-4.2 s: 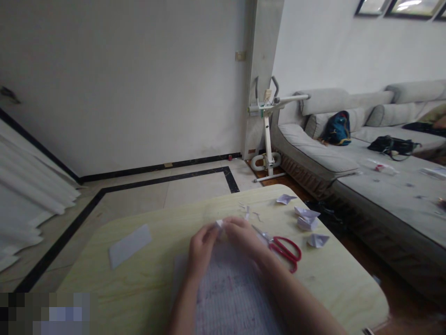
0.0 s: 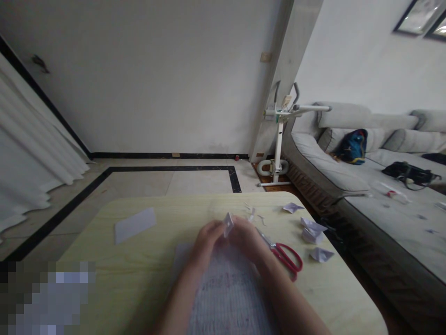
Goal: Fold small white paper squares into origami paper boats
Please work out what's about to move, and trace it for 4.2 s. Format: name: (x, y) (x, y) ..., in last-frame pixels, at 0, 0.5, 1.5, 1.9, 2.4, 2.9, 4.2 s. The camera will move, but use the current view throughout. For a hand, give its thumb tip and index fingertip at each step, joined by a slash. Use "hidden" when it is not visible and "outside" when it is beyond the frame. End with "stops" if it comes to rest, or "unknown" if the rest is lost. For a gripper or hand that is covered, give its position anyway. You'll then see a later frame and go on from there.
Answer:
left hand: (226, 224)/(230, 228) (225, 226)/(229, 232) (223, 223)/(229, 228) (221, 222)/(228, 224) (225, 224)/(230, 223) (222, 221)/(223, 218) (227, 228)/(225, 221)

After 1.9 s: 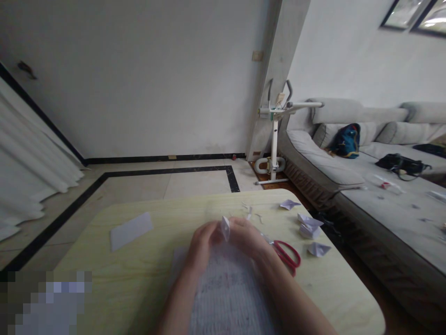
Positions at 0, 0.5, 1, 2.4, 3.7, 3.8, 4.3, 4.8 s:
small white origami boat: (226, 227) (224, 227) (220, 224) (226, 219) (309, 223) (309, 223) (314, 229) (315, 231)
left hand: (218, 223)/(225, 225) (222, 225)/(226, 224) (218, 222)/(219, 219) (224, 228)/(222, 222) (217, 224)/(214, 217) (217, 224)/(215, 217) unknown
right hand: (229, 224)/(228, 230) (229, 223)/(228, 228) (225, 223)/(226, 223) (226, 224)/(224, 223) (315, 229)/(312, 229) (316, 230)/(312, 229) (315, 236)/(313, 231) (313, 241)/(312, 230)

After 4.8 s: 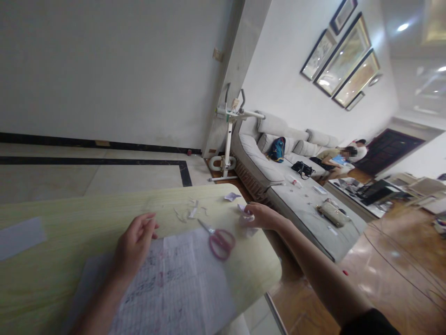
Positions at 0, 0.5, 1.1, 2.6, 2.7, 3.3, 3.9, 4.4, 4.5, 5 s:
small white origami boat: (248, 217) (248, 217) (248, 218) (173, 222) (173, 220) (171, 221) (156, 215) (161, 220) (164, 217) (169, 219)
white origami paper boat: (244, 221) (244, 221) (245, 221) (171, 225) (170, 223) (168, 224) (155, 218) (160, 222) (162, 218) (167, 221)
right hand: (246, 225)/(246, 216) (245, 223)/(248, 217) (248, 224)/(248, 218) (173, 235)/(176, 226) (173, 234)/(173, 226) (176, 224)/(173, 229) (161, 223)/(159, 222) (168, 220)/(166, 217) (169, 219)/(168, 217) (172, 228)/(165, 214)

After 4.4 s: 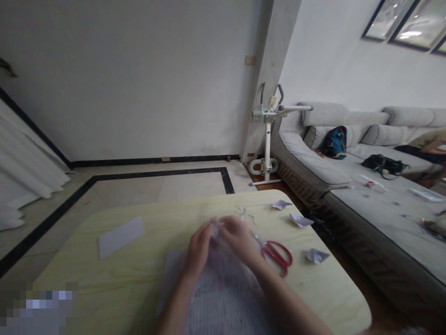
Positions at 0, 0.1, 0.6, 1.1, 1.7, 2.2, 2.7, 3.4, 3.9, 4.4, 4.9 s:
left hand: (213, 226)/(216, 219) (217, 228)/(217, 218) (216, 234)/(219, 221) (218, 236)/(220, 221) (215, 233)/(218, 220) (216, 232)/(221, 224) (217, 232)/(220, 228) (215, 230)/(219, 238) (220, 233)/(224, 224) (220, 234)/(220, 223) (211, 231)/(215, 220)
right hand: (221, 227)/(219, 223) (222, 227)/(221, 224) (225, 235)/(218, 221) (227, 234)/(223, 223) (226, 234)/(221, 220) (224, 232)/(221, 215) (226, 233)/(221, 218) (227, 235)/(221, 223) (229, 231)/(224, 216) (229, 227)/(223, 218) (229, 231)/(222, 218)

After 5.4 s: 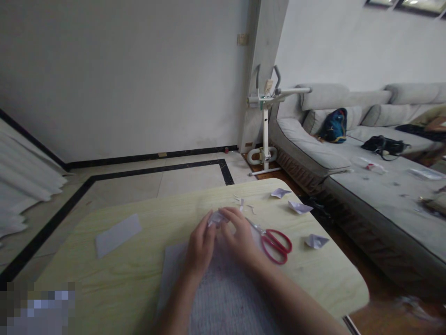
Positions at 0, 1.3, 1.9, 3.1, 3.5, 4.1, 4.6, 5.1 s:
small white origami boat: (216, 218) (213, 220) (214, 219) (218, 219) (274, 203) (303, 217) hidden hidden
white origami paper boat: (215, 221) (213, 222) (213, 222) (217, 222) (273, 206) (303, 222) (300, 218) (300, 218)
left hand: (212, 224)/(213, 212) (208, 226)/(210, 214) (210, 225)/(210, 214) (214, 226)/(214, 217) (210, 224)/(208, 211) (210, 222)/(211, 215) (207, 222)/(211, 217) (189, 218)/(195, 217)
right hand: (224, 224)/(217, 212) (224, 229)/(215, 213) (223, 229)/(215, 212) (226, 225)/(218, 214) (279, 208)/(278, 205) (308, 217)/(309, 221) (311, 211)/(311, 213) (193, 214)/(191, 207)

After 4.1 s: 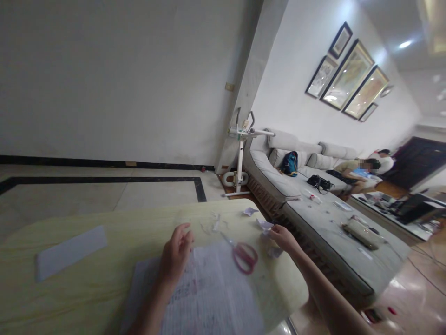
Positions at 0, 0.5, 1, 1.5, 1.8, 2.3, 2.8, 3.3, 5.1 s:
white paper square: (72, 251) (72, 251) (72, 251) (68, 251) (71, 250) (67, 250) (95, 220) (188, 228) hidden
left hand: (191, 232)/(191, 227) (188, 232)/(191, 229) (170, 229)/(176, 227) (151, 233)/(164, 230) (152, 237)/(168, 227) unknown
right hand: (270, 232)/(271, 235) (272, 225)/(273, 228) (180, 222)/(178, 216) (73, 264)/(64, 253) (72, 260)/(68, 254) (72, 256)/(81, 257) (104, 212)/(105, 218) (199, 218)/(198, 225) unknown

